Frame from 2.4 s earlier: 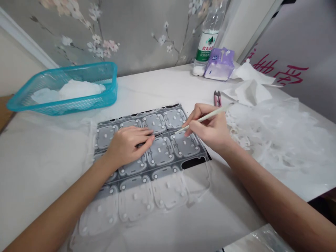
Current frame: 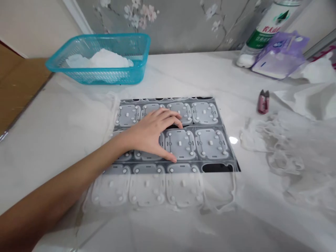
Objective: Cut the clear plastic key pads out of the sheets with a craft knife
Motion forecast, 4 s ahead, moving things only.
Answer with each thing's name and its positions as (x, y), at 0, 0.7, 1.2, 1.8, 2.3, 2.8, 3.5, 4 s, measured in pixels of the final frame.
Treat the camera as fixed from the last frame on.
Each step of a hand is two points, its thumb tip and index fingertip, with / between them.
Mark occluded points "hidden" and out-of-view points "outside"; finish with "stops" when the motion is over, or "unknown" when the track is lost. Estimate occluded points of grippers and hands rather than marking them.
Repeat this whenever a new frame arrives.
craft knife with tape-wrapped handle: hidden (270, 151) (188, 94) (147, 99) (137, 107) (148, 98) stops
left hand: (175, 161)/(181, 130) (140, 143)/(141, 144) (140, 141)/(147, 132) (136, 140)/(143, 133) (137, 138)/(141, 132) (139, 139)/(146, 130) stops

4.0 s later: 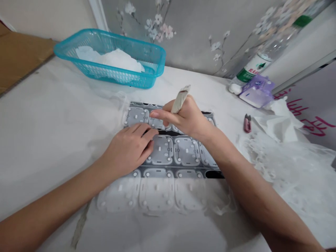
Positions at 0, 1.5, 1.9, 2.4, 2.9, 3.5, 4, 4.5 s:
craft knife with tape-wrapped handle: (177, 105) (178, 107) (180, 104) (180, 94) (133, 104) (135, 111) (139, 108) (141, 101)
left hand: (152, 141)/(157, 135) (152, 142)/(158, 135) (152, 142)/(158, 135) (128, 142)/(134, 135) (127, 147)/(132, 135) (127, 146)/(131, 137) (126, 146)/(130, 137) (128, 145)/(133, 132)
right hand: (147, 117)/(167, 126) (148, 120)/(168, 129) (149, 123)/(175, 126) (151, 79)/(162, 118) (98, 96)/(123, 127) (101, 111)/(109, 128) (102, 118)/(126, 131) (106, 101)/(135, 125)

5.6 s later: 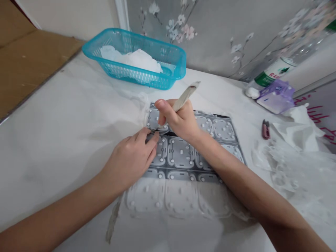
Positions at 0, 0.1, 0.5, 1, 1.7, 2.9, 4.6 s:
craft knife with tape-wrapped handle: (178, 104) (178, 105) (181, 100) (176, 102) (176, 134) (158, 146) (152, 141)
left hand: (151, 144)/(157, 134) (152, 145)/(157, 134) (152, 144)/(157, 135) (156, 162)/(158, 139) unknown
right hand: (149, 102)/(163, 127) (150, 102)/(160, 126) (155, 99)/(171, 124) (150, 109)/(164, 126) (142, 139)/(153, 167) (128, 162)/(156, 173) (127, 156)/(150, 166)

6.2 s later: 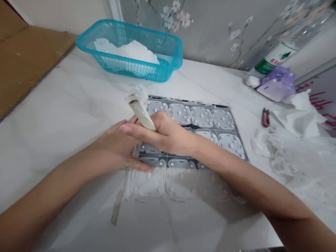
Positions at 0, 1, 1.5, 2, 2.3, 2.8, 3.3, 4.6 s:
craft knife with tape-wrapped handle: (145, 120) (220, 130) (206, 119) (200, 119) (219, 120) (196, 117) (191, 111) (198, 104)
right hand: (128, 132)/(132, 149) (200, 127)/(176, 143) (193, 123)/(186, 148) (184, 130)/(169, 151) (205, 125)/(184, 147) (189, 130)/(154, 136) (181, 120)/(155, 129) (192, 113)/(174, 141)

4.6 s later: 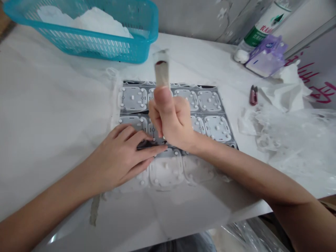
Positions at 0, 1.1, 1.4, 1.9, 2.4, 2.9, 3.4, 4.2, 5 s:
craft knife with tape-wrapped handle: (162, 83) (161, 91) (172, 87) (157, 102) (135, 97) (145, 88) (149, 95) (133, 109) (233, 109)
left hand: (149, 155)/(163, 148) (146, 155)/(157, 151) (146, 153)/(154, 151) (144, 152)/(153, 151) (144, 153)/(153, 151) (146, 155)/(159, 150) (146, 154)/(157, 150) (147, 155)/(163, 150) (153, 143)/(158, 143)
right hand: (151, 95)/(144, 133) (149, 84)/(167, 129) (162, 99)/(162, 139) (143, 114)/(114, 137) (131, 109)/(131, 142) (139, 96)/(144, 138) (144, 93)/(167, 132) (132, 121)/(150, 140) (208, 109)/(202, 129)

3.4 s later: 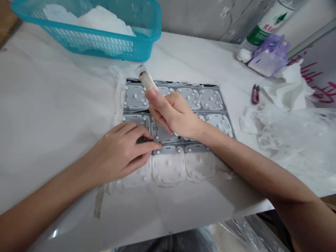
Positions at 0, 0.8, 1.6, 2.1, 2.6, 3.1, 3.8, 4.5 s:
craft knife with tape-wrapped handle: (153, 91) (137, 106) (235, 105) (265, 116) (266, 114) (276, 123) (294, 124) (287, 122)
left hand: (148, 150)/(159, 147) (149, 151)/(165, 147) (155, 140)/(160, 140) (192, 127)/(192, 110) stops
right hand: (148, 89)/(169, 128) (136, 116)/(152, 136) (210, 105)/(204, 126) (236, 120)/(222, 134) (236, 118)/(223, 131) (229, 126)/(228, 141) (296, 112)/(246, 155) (280, 106)/(255, 148)

